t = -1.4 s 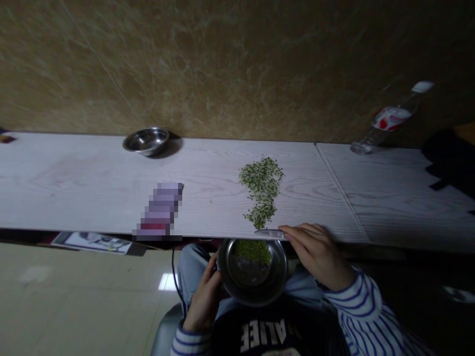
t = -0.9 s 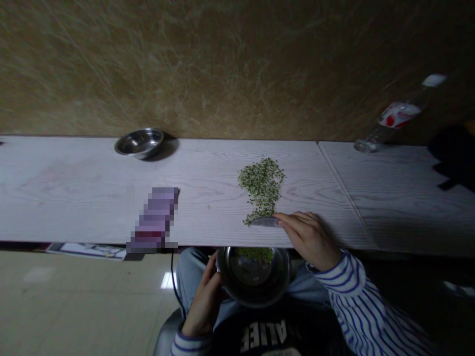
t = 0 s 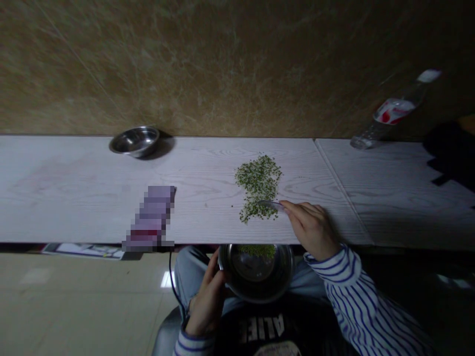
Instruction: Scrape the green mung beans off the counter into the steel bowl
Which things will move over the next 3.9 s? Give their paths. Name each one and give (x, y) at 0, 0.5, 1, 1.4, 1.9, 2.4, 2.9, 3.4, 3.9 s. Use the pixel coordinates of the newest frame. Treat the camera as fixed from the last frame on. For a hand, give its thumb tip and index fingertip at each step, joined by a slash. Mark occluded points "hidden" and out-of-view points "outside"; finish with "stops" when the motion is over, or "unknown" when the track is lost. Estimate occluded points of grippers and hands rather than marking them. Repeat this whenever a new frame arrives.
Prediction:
clear plastic scraper: (271, 205) (274, 213) (277, 221) (274, 227) (276, 227) (280, 230) (281, 236) (278, 231) (275, 234)
right hand: (289, 211)/(278, 204) (291, 218)/(279, 211) (294, 226)/(281, 218) (293, 234)/(280, 226) (298, 236)/(284, 228) (301, 240)/(290, 231) (303, 247)/(291, 237) (298, 239)/(287, 230) (296, 245)/(283, 236)

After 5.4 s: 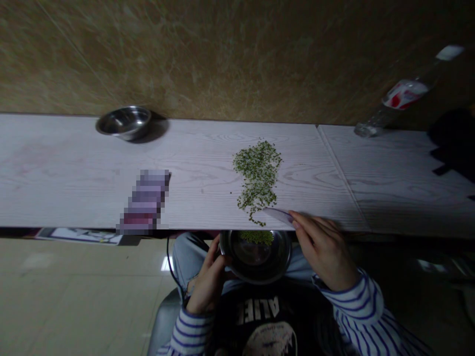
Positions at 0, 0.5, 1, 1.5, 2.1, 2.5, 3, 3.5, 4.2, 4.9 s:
clear plastic scraper: (278, 215) (267, 215) (270, 213) (271, 219) (266, 221) (266, 214) (269, 211) (264, 210) (259, 214) (250, 219)
left hand: (230, 253)/(223, 233) (229, 254)/(223, 233) (229, 255)/(223, 233) (229, 255)/(223, 232) (229, 255)/(222, 233) (227, 255)/(220, 233) (227, 256)/(221, 232) (224, 255)/(218, 233) (221, 256)/(216, 232) (220, 255)/(215, 232)
right hand: (298, 225)/(286, 214) (286, 224)/(276, 212) (288, 223)/(278, 211) (291, 228)/(282, 216) (286, 229)/(275, 217) (286, 222)/(275, 212) (286, 220)/(277, 210) (282, 219)/(273, 208) (280, 221)/(268, 212) (271, 223)/(259, 216)

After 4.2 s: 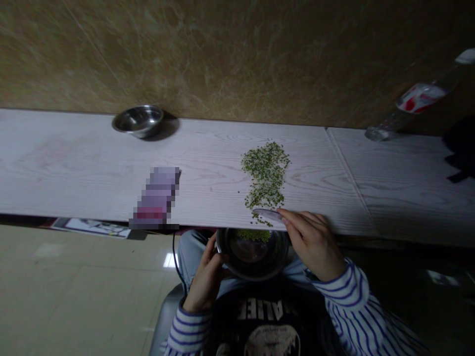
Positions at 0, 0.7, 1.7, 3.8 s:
steel bowl with mung beans: (253, 249) (252, 249) (243, 251) (249, 250)
clear plastic scraper: (267, 214) (257, 218) (253, 217) (246, 154)
left hand: (228, 253)/(223, 230) (226, 252)/(222, 230) (217, 256)/(214, 233) (222, 249)/(218, 229)
right hand: (288, 222)/(276, 212) (279, 223)/(267, 216) (272, 222)/(261, 215) (258, 147)/(251, 151)

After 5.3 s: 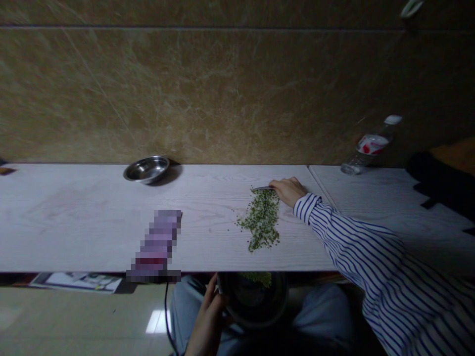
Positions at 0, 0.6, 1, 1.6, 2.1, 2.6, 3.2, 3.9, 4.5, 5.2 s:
steel bowl with mung beans: (252, 296) (259, 297) (263, 297) (267, 298) (270, 298) stops
clear plastic scraper: (262, 188) (263, 211) (288, 185) (282, 200) (277, 213) (269, 226) (268, 238) (256, 237) (265, 226) (288, 229)
left hand: (226, 292)/(219, 270) (232, 293)/(226, 271) (234, 294)/(229, 272) (240, 292)/(234, 271) (243, 294)/(237, 272) (244, 296)/(238, 272) stops
right hand: (274, 187)/(269, 187) (278, 215)/(268, 213) (298, 188)/(292, 184) (294, 203)/(287, 198) (288, 219)/(280, 211) (284, 232)/(274, 225) (287, 242)/(276, 235) (270, 236)/(261, 229) (280, 226)/(270, 221) (301, 235)/(292, 228)

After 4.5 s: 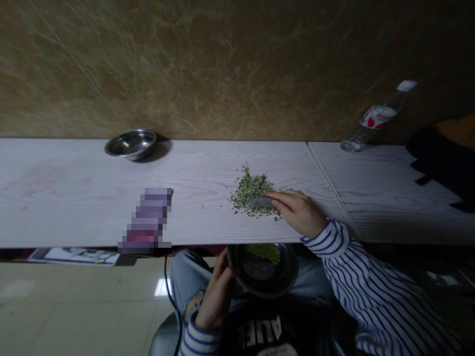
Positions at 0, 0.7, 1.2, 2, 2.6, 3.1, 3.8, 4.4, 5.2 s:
clear plastic scraper: (259, 202) (282, 204) (282, 216) (295, 221) (297, 231) (295, 227) (291, 229) (292, 226) (287, 228)
right hand: (274, 201)/(265, 197) (295, 209)/(286, 204) (299, 226)/(287, 218) (316, 234)/(305, 224) (319, 243)/(308, 233) (314, 241)/(304, 230) (311, 242)/(299, 233) (311, 240)/(298, 230) (308, 240)/(295, 230)

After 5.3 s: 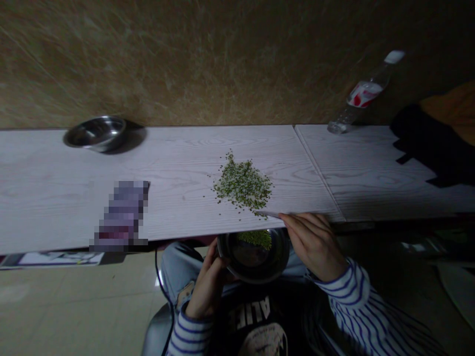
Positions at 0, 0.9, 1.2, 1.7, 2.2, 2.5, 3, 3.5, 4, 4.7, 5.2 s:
steel bowl with mung beans: (253, 252) (251, 251) (250, 251) (250, 252) (251, 253) (250, 252) (246, 251) (241, 251) (240, 251) (254, 256) (250, 257)
clear plastic scraper: (269, 215) (263, 213) (262, 213) (272, 214) (265, 217) (266, 212) (255, 213) (248, 212) (245, 220) (261, 221) (255, 224)
left hand: (228, 256)/(225, 236) (226, 256)/(222, 235) (225, 257)/(221, 236) (225, 257)/(221, 235) (226, 258)/(223, 236) (225, 258)/(222, 235) (220, 257)/(214, 235) (215, 256)/(210, 234) (213, 257)/(209, 234) (229, 262)/(223, 238) (224, 264)/(220, 239)
right hand: (291, 225)/(277, 217) (283, 222)/(270, 214) (281, 223)/(269, 215) (291, 223)/(280, 215) (285, 227)/(275, 218) (286, 221)/(275, 213) (276, 223)/(263, 215) (267, 222)/(255, 214) (266, 227)/(252, 220) (279, 233)/(267, 221) (274, 237)/(263, 224)

